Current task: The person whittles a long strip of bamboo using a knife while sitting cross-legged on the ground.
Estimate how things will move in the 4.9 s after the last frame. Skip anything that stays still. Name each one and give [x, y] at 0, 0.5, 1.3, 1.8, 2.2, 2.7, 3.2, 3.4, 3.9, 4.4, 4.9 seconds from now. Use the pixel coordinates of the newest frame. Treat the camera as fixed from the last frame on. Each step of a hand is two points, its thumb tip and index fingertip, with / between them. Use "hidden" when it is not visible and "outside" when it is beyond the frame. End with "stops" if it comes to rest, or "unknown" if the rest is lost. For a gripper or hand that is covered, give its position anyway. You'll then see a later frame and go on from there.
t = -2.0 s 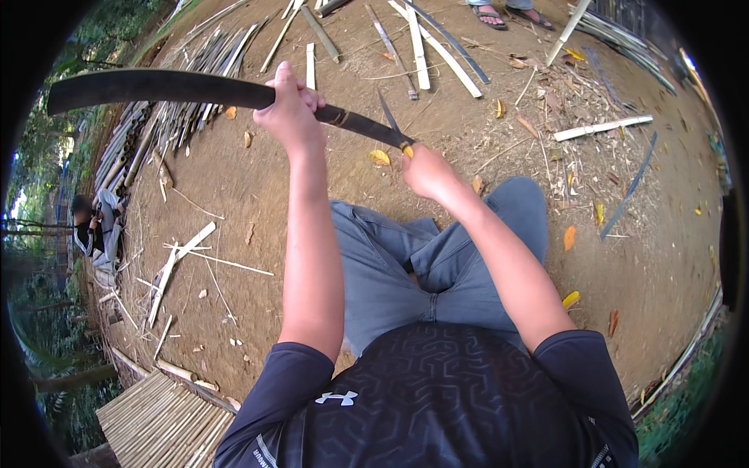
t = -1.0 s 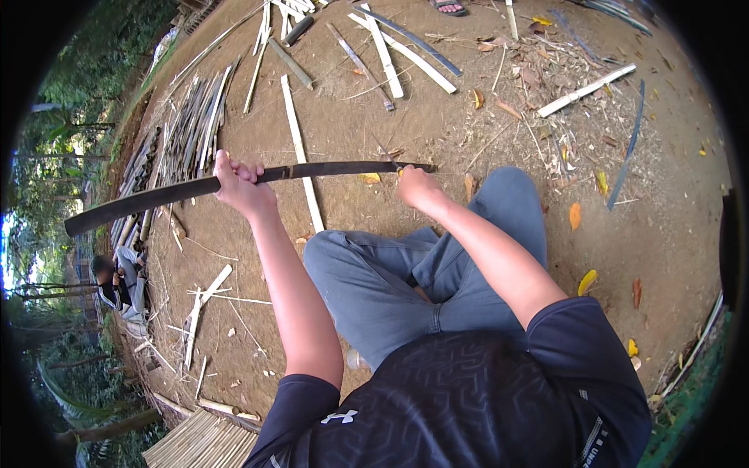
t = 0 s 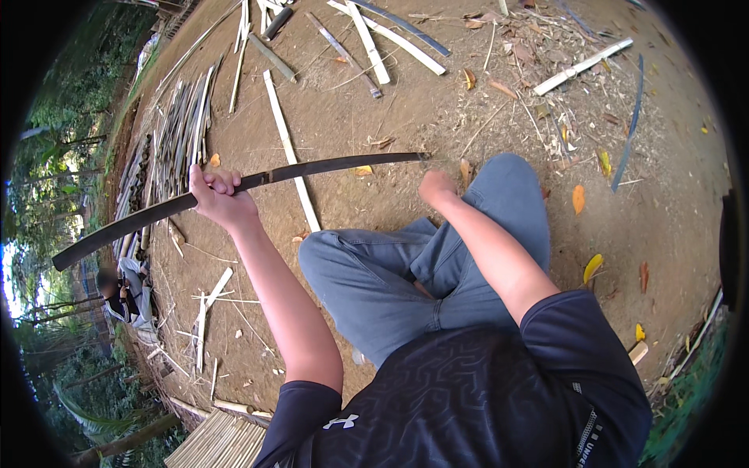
long dark bamboo strip: [256, 180] [250, 199] [261, 181] [260, 175] [266, 169] [262, 178] [264, 170] [254, 179] [256, 177] [257, 195] [254, 193]
yellow-handled knife: [428, 167] [425, 169] [427, 199] [427, 199] [427, 199] [427, 199] [427, 199] [427, 199] [427, 199] [431, 196] [437, 180]
left hand: [190, 170]/[207, 185] [192, 186]/[207, 199] [198, 157]/[212, 170] [194, 156]/[206, 169] [199, 160]/[212, 171] [195, 164]/[209, 178] [196, 158]/[207, 168] [190, 169]/[202, 182] [193, 165]/[204, 176] [197, 187]/[209, 198] [196, 185]/[209, 196]
right hand: [428, 184]/[431, 182] [426, 182]/[430, 182] [573, 192]/[585, 138] unknown

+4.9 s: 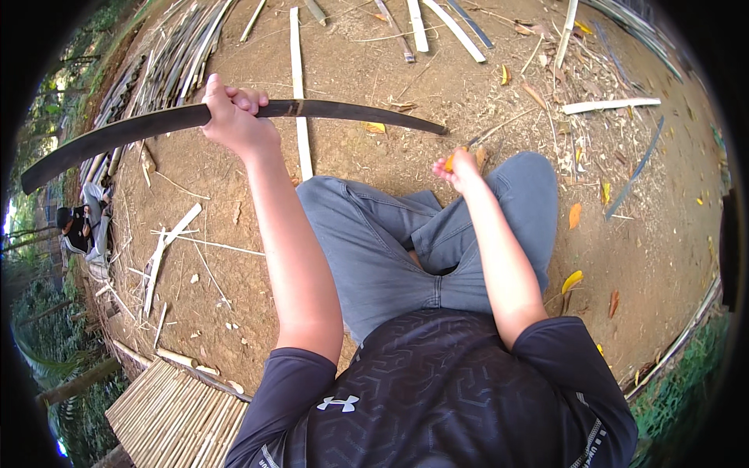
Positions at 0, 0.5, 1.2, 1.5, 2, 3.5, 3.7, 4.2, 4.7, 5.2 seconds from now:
long dark bamboo strip: [282, 108] [293, 106] [317, 92] [312, 88] [298, 96] [294, 95] [291, 98] [293, 91] [298, 102] [291, 104]
yellow-handled knife: [454, 158] [360, 109] [367, 91] [365, 95] [361, 100] [424, 128] [422, 122] [446, 139] [447, 136] [445, 146]
left hand: [214, 80]/[227, 96] [224, 71]/[241, 91] [259, 36]/[272, 61] [251, 38]/[265, 63] [235, 52]/[249, 76] [221, 59]/[234, 80] [222, 59]/[235, 82] [222, 55]/[234, 77] [227, 65]/[239, 89] [224, 65]/[237, 87]
right hand: [454, 146]/[449, 151] [379, 130]/[391, 142] [386, 117]/[400, 127] [388, 126]/[403, 135] [391, 126]/[401, 134] [427, 139]/[435, 145] [429, 143]/[436, 147] [444, 156]/[445, 156] [446, 147]/[449, 150] [448, 156]/[449, 158]

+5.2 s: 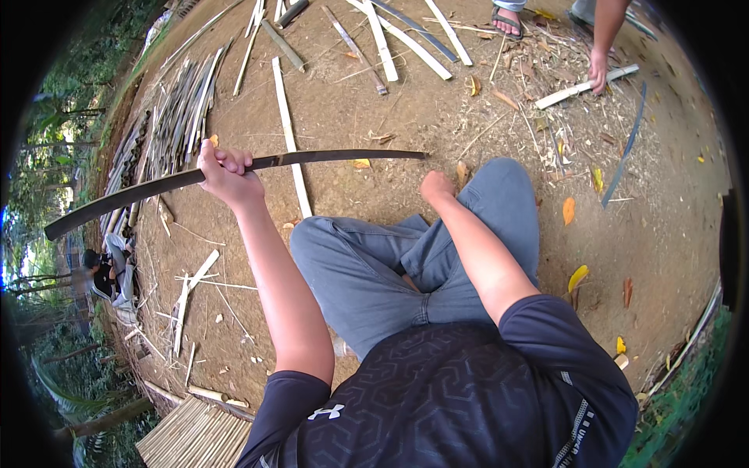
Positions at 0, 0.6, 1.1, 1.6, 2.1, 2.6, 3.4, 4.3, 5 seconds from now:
yellow-handled knife: [429, 168] [426, 164] [435, 157] [430, 161] [432, 156] [431, 160] [432, 157] [432, 160] [413, 156]
left hand: [207, 138]/[221, 154] [209, 136]/[225, 154] [209, 138]/[224, 156] [206, 142]/[221, 161] [208, 136]/[221, 155] [204, 136]/[217, 154] [208, 155]/[217, 170] [204, 153]/[216, 165] [199, 168]/[209, 181]

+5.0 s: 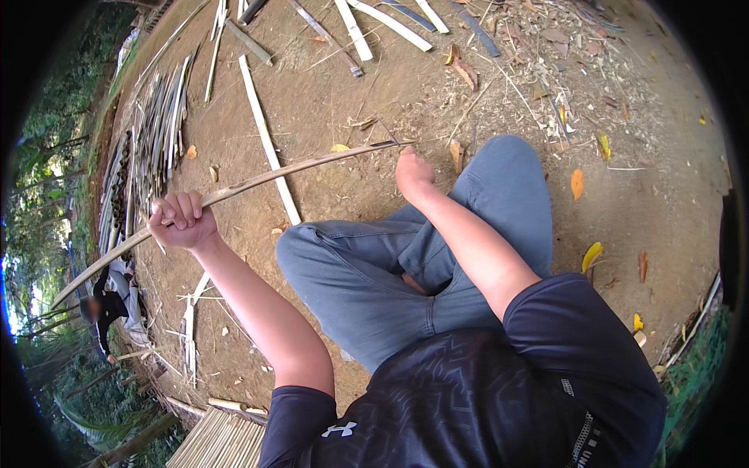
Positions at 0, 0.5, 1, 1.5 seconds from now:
yellow-handled knife: [396, 142] [397, 148] [401, 140] [413, 142]

